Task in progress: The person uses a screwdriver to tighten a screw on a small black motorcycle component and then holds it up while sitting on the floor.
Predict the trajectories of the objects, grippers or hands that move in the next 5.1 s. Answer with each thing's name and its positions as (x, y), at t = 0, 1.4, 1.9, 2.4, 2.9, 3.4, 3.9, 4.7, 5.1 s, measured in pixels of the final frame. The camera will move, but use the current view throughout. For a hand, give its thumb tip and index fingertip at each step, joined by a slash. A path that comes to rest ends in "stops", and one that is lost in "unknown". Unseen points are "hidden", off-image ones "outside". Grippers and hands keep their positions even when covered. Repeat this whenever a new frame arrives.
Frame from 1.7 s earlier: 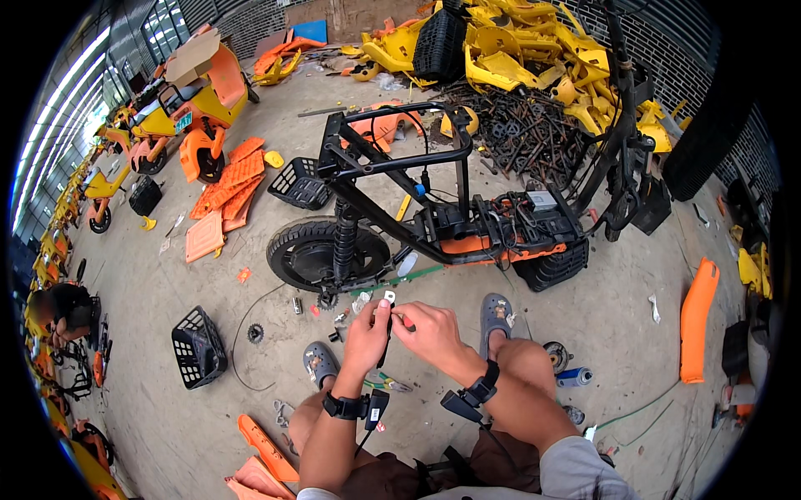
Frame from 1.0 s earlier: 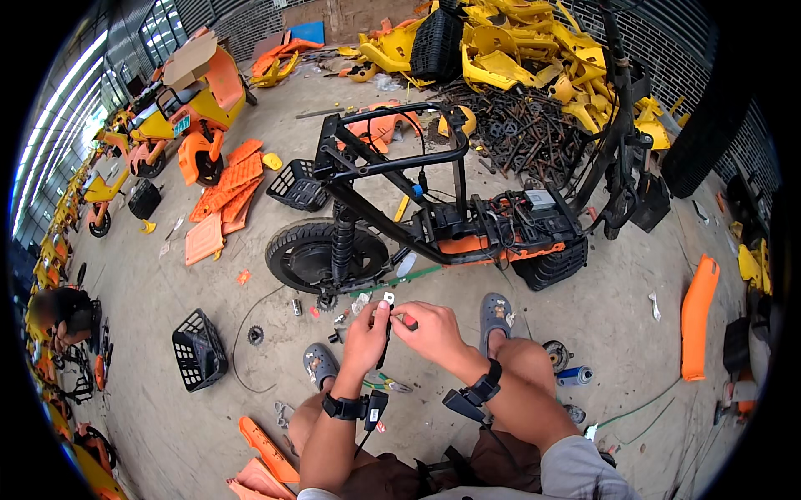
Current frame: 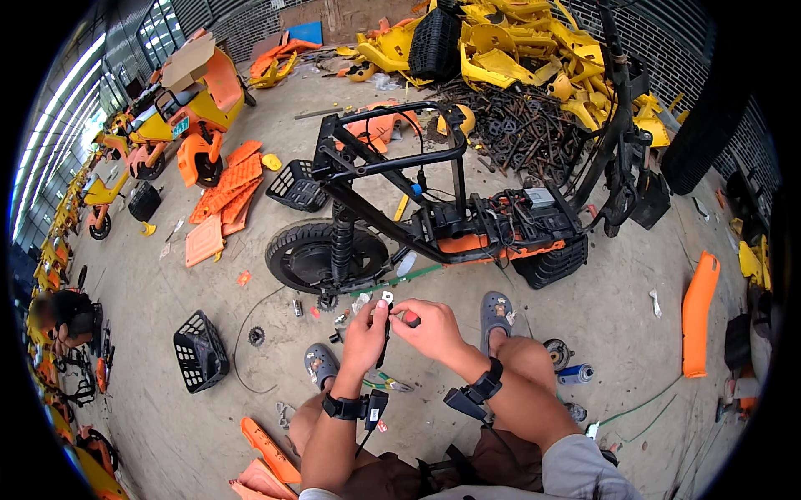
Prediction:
black motorcycle component with metal bracket: (383, 332) (377, 328) (371, 322) (366, 330) (363, 325) (355, 322) (358, 312) stops
black and red screwdriver: (412, 320) (424, 313) (444, 400) (445, 417) (440, 335) (448, 279) (425, 293) stops
left hand: (382, 304)/(385, 306) (376, 302)/(374, 301) (368, 304)/(367, 298) (360, 309)/(365, 310) (337, 290)/(375, 292) (311, 290)/(359, 285) (318, 293)/(344, 273) stops
right hand: (395, 321)/(398, 311) (404, 316)/(407, 314) (432, 381)/(433, 387) (441, 395)/(440, 401) (449, 300)/(448, 300) (498, 262)/(485, 269) (471, 279)/(464, 278) (468, 278)/(459, 278) (463, 278)/(453, 278)

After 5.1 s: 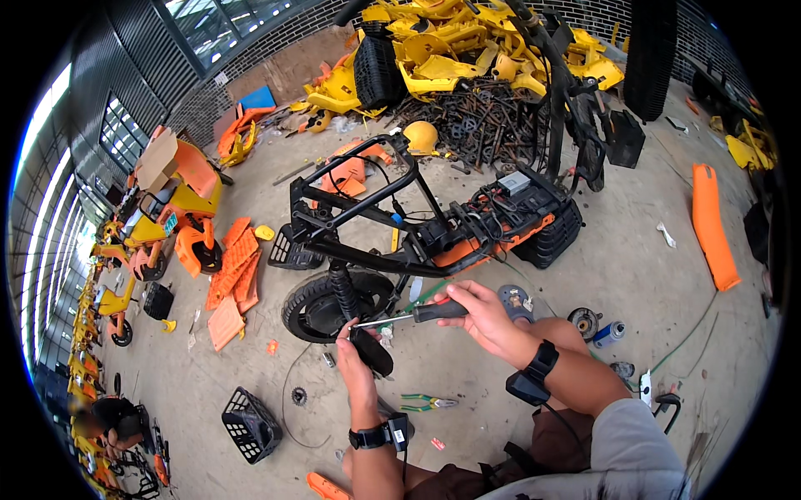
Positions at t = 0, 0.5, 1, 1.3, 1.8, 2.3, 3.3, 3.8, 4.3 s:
black motorcycle component with metal bracket: (369, 350) (376, 348) (377, 350) (372, 356) (371, 356) (374, 362) (354, 357) stops
black and red screwdriver: (419, 314) (423, 311) (426, 312) (421, 316) (419, 316) (417, 319) (407, 321) stops
left hand: (336, 339)/(355, 320) (340, 336)/(360, 318) (348, 334)/(365, 321) (346, 337)/(360, 324) (344, 337)/(362, 326) (348, 335)/(363, 329) (363, 348)/(355, 338) stops
right hand: (454, 287)/(446, 290) (457, 284)/(449, 288) (459, 282)/(451, 287) (453, 286)/(452, 306) (447, 294)/(445, 305) (440, 307)/(442, 305) (430, 302)/(428, 292) stops

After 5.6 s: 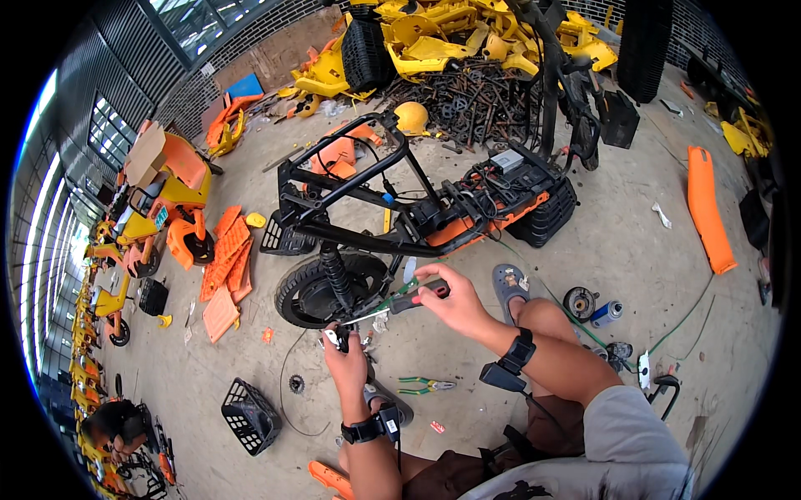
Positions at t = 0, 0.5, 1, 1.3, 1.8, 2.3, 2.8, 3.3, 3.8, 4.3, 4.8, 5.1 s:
black and red screwdriver: (398, 304) (399, 302) (398, 304) (398, 302) (400, 303) (403, 301) (406, 299) (400, 303) (406, 297) (411, 293) (416, 284) (427, 284)
left hand: (352, 333)/(340, 323) (354, 332)/(342, 323) (353, 332)/(342, 323) (353, 332)/(341, 323) (353, 331)/(341, 322) (356, 332)/(346, 324) (358, 328)/(347, 319) (354, 331)/(344, 321) (359, 332)/(350, 322) (364, 327)/(354, 318) stops
right hand: (421, 286)/(418, 277) (425, 282)/(421, 272) (424, 289)/(420, 279) (423, 289)/(421, 277) (430, 282)/(425, 265) (430, 285)/(426, 268) (433, 290)/(430, 272) (427, 289)/(424, 273) (430, 282)/(429, 267) (435, 278)/(437, 263) (442, 267)/(448, 244) (445, 263)/(460, 237)

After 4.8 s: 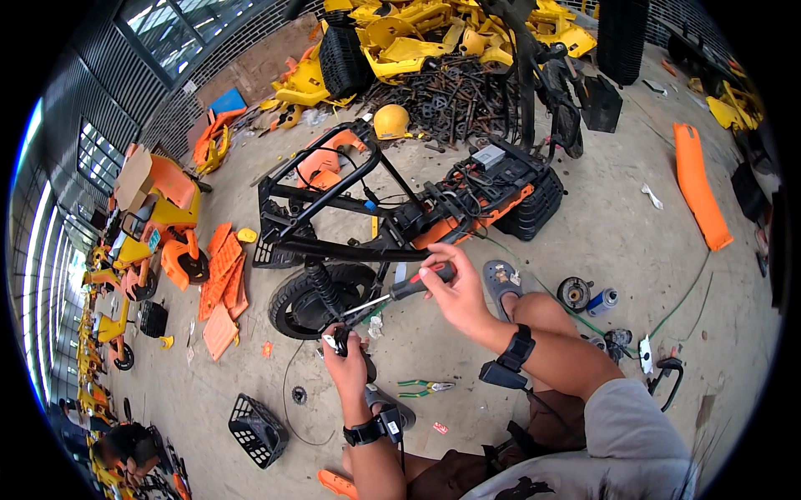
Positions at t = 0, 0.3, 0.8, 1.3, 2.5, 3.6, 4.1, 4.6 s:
black motorcycle component with metal bracket: (345, 346) (350, 350) (365, 355) (374, 354) (385, 343) (384, 339) (368, 339) (355, 364)
black and red screwdriver: (399, 291) (410, 290) (429, 298) (430, 297) (420, 320) (419, 320) (421, 332) (501, 398)
left hand: (353, 333)/(342, 325) (356, 336)/(346, 326) (372, 334)/(369, 329) (379, 337)/(369, 325) (401, 334)/(395, 325) (397, 336)/(391, 326) (381, 334)/(372, 322) (366, 355)/(356, 343)
right hand: (423, 272)/(429, 248) (426, 268)/(440, 240) (439, 254)/(444, 241) (440, 252)/(445, 243) (392, 328)/(400, 329) (402, 334)/(406, 330) (417, 343)/(421, 338) (489, 377)/(492, 378)

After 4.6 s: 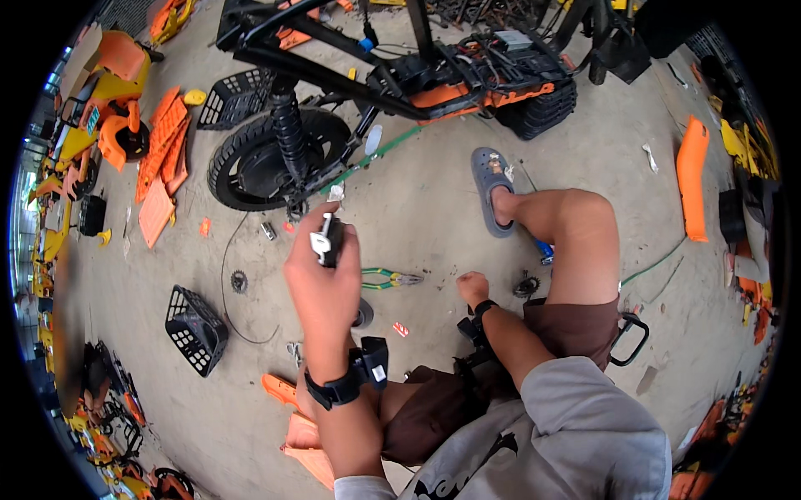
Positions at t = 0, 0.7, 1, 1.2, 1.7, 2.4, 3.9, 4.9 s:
black motorcycle component with metal bracket: (330, 244) (357, 235) (336, 226) (334, 220) (328, 229) (325, 225) (309, 230) (317, 230)
black and red screwdriver: (468, 304) (466, 297) (445, 263) (447, 209) (454, 157) (428, 164) (401, 182) (401, 182)
left hand: (348, 231)/(336, 211) (375, 223)/(360, 199) (352, 201)/(333, 184) (343, 196)/(328, 181) (275, 194)/(297, 182) (270, 205)/(296, 182) (275, 206)/(285, 189) (278, 202)/(292, 192)
right hand: (459, 278)/(460, 279) (456, 275)/(460, 275) (422, 236)/(423, 232) (414, 185)/(407, 156) (500, 112)/(485, 118) (483, 141)/(463, 138) (450, 160)/(439, 168) (440, 169)/(433, 157)

